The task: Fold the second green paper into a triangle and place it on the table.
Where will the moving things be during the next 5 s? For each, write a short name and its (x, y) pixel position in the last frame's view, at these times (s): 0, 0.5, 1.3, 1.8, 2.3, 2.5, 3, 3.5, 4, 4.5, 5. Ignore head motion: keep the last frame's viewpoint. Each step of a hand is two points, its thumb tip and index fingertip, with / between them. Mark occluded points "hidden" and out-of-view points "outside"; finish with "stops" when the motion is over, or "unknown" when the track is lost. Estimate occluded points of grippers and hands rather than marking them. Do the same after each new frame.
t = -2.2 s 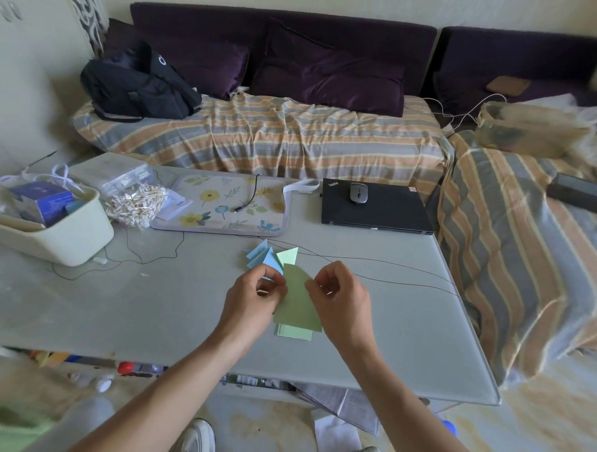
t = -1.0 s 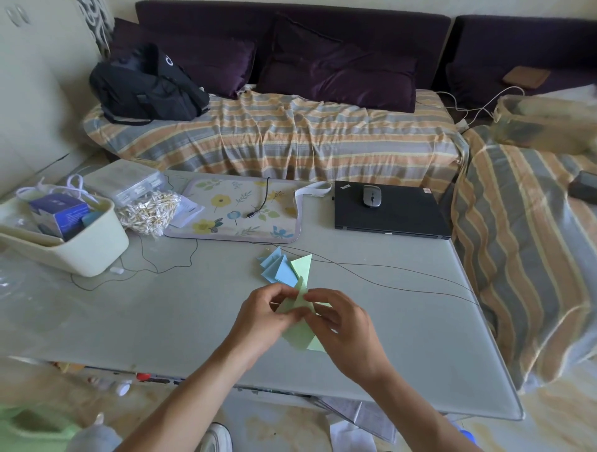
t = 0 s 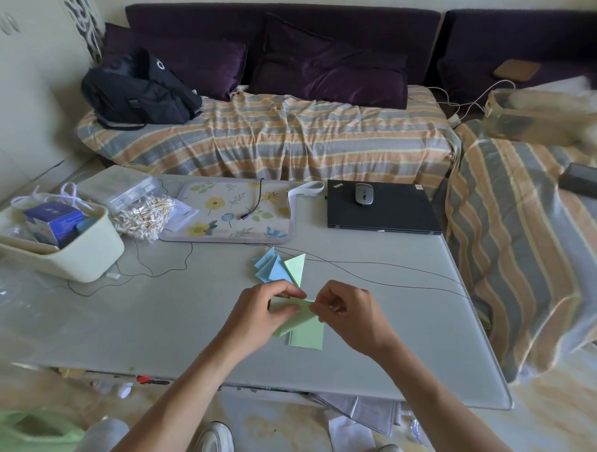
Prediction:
green paper folded into a triangle: (295, 315) (296, 313) (303, 301) (304, 298) (303, 296) (303, 296) (304, 297) (310, 317) (308, 319) (309, 318) (314, 307)
left hand: (294, 306)/(305, 297) (301, 299)/(307, 291) (302, 291)/(307, 282) (302, 287)/(305, 278) (301, 286)/(303, 277) (301, 286)/(302, 276) (300, 288)/(301, 280) (305, 288)/(308, 286) (305, 287)/(305, 285) (307, 291)/(305, 288) (306, 294)/(308, 290)
right hand: (317, 307)/(323, 310) (319, 302)/(323, 307) (317, 291)/(317, 294) (323, 283)/(325, 294) (324, 279)/(323, 288) (328, 276)/(328, 287) (316, 288)/(319, 296) (305, 295)/(310, 308) (304, 300)/(308, 310) (305, 296)/(311, 308) (317, 287)/(317, 299)

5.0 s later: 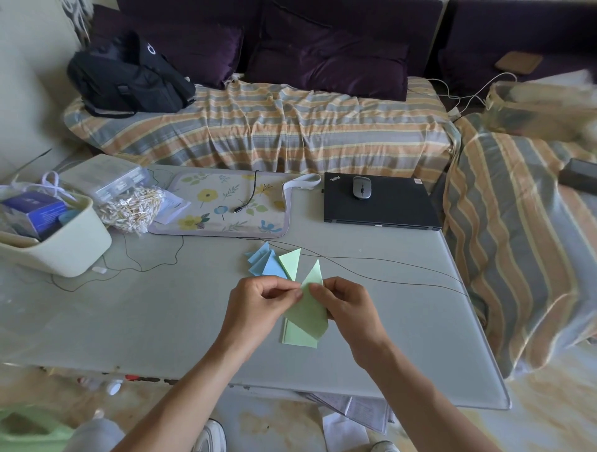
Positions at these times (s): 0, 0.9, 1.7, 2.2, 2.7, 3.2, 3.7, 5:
green paper folded into a triangle: (309, 306) (308, 307) (300, 291) (301, 318) (311, 295) (302, 298) (301, 298) (302, 304)
left hand: (301, 292)/(303, 287) (300, 293)/(301, 289) (289, 280)/(288, 277) (296, 300)/(297, 284) (300, 302)/(299, 304) (290, 286)/(292, 289) (287, 284)/(287, 285) (293, 287)/(290, 281)
right hand: (312, 284)/(312, 297) (316, 281)/(315, 292) (312, 288)/(312, 301) (318, 309)/(314, 315) (315, 295)/(324, 277) (311, 299)/(319, 282) (309, 301)/(311, 287) (318, 286)/(311, 285)

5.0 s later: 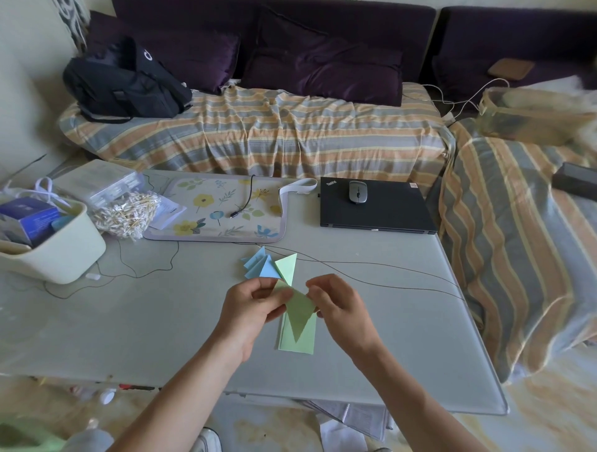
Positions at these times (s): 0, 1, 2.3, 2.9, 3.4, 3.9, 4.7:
green paper folded into a triangle: (298, 309) (308, 306) (299, 317) (301, 318) (302, 313) (306, 316) (304, 325)
left hand: (289, 293)/(286, 287) (304, 311)/(301, 311) (295, 289)/(295, 293) (293, 292)/(284, 289) (291, 291)/(296, 295) (297, 297)/(297, 294) (298, 298)/(298, 307)
right hand: (314, 291)/(307, 290) (314, 290)/(313, 296) (305, 299)/(306, 309) (308, 300)/(309, 307) (309, 294)/(307, 300) stops

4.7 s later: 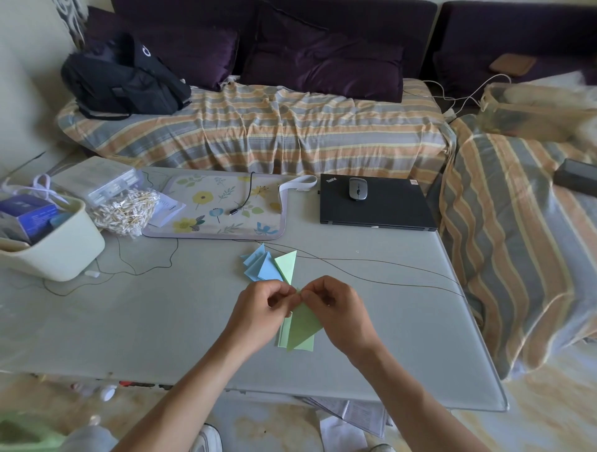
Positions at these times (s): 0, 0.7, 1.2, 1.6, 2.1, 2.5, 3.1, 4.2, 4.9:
green paper folded into a triangle: (303, 322) (303, 310) (304, 315) (298, 317) (297, 316) (302, 321) (307, 334) (314, 309) (308, 322)
left hand: (298, 295)/(297, 304) (300, 309)/(299, 281) (293, 305)/(307, 290) (305, 295)/(286, 293) (297, 294)/(291, 292) (297, 297)/(302, 291) (295, 302)/(301, 306) (290, 297)/(293, 302) (279, 307)/(289, 314)
right hand: (307, 295)/(304, 300) (310, 290)/(309, 286) (306, 283)/(309, 294) (302, 284)/(301, 293) (311, 294)/(306, 302) (315, 296)/(311, 302) (308, 302)/(309, 301) (308, 298)/(311, 304) (309, 304)/(311, 309)

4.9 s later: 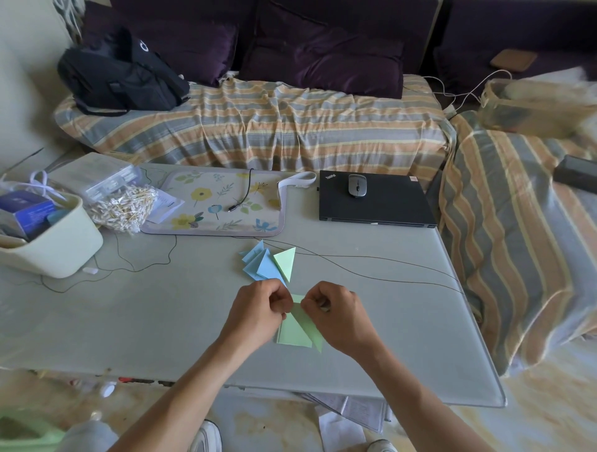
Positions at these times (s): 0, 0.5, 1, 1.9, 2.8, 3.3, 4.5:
green paper folded into a triangle: (307, 319) (307, 318) (308, 314) (305, 304) (297, 302) (298, 303) (301, 309)
left hand: (277, 303)/(287, 311) (284, 302)/(290, 307) (283, 301)/(289, 305) (294, 293)/(294, 295) (282, 293)/(289, 295) (279, 293)/(283, 286) (290, 291)/(292, 293)
right hand: (308, 300)/(309, 306) (310, 297)/(313, 304) (307, 294)/(323, 304) (310, 294)/(310, 298) (319, 295)/(316, 300) (322, 296)/(317, 300) (308, 297)/(306, 299)

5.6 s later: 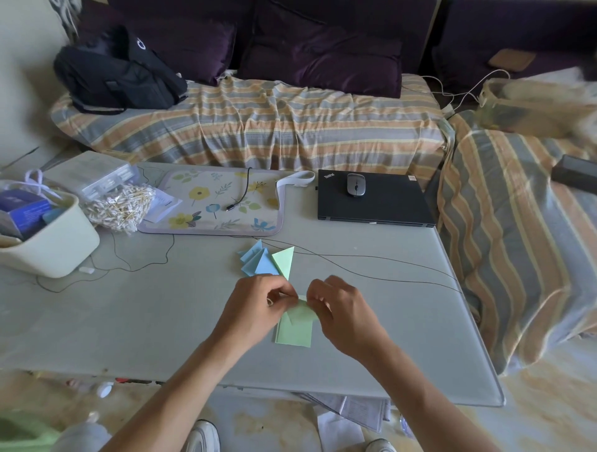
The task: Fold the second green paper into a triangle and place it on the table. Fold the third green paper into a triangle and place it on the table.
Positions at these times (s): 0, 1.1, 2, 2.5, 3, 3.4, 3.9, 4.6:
green paper folded into a triangle: (297, 310) (281, 288) (282, 265) stops
single green paper sheet: (295, 330) (295, 330) (295, 330) (288, 320) (292, 314) (301, 301) (313, 306) (303, 299)
stack of green paper sheets: (293, 331) (293, 331) (293, 331) (286, 321) (291, 315) (299, 302) (288, 312) (285, 332)
left hand: (297, 302)/(296, 302) (270, 291)/(273, 303) (257, 298)/(254, 293) (263, 303)/(261, 300) (279, 310)/(280, 314) (290, 313)/(287, 314) (274, 317)/(277, 324) (285, 295)/(287, 300)
right hand: (316, 296)/(315, 302) (311, 301)/(309, 309) (294, 299)/(296, 287) (291, 324)/(294, 306) (290, 315)/(295, 305) (308, 302)/(319, 306) (327, 306)/(326, 314) (315, 290)/(319, 290)

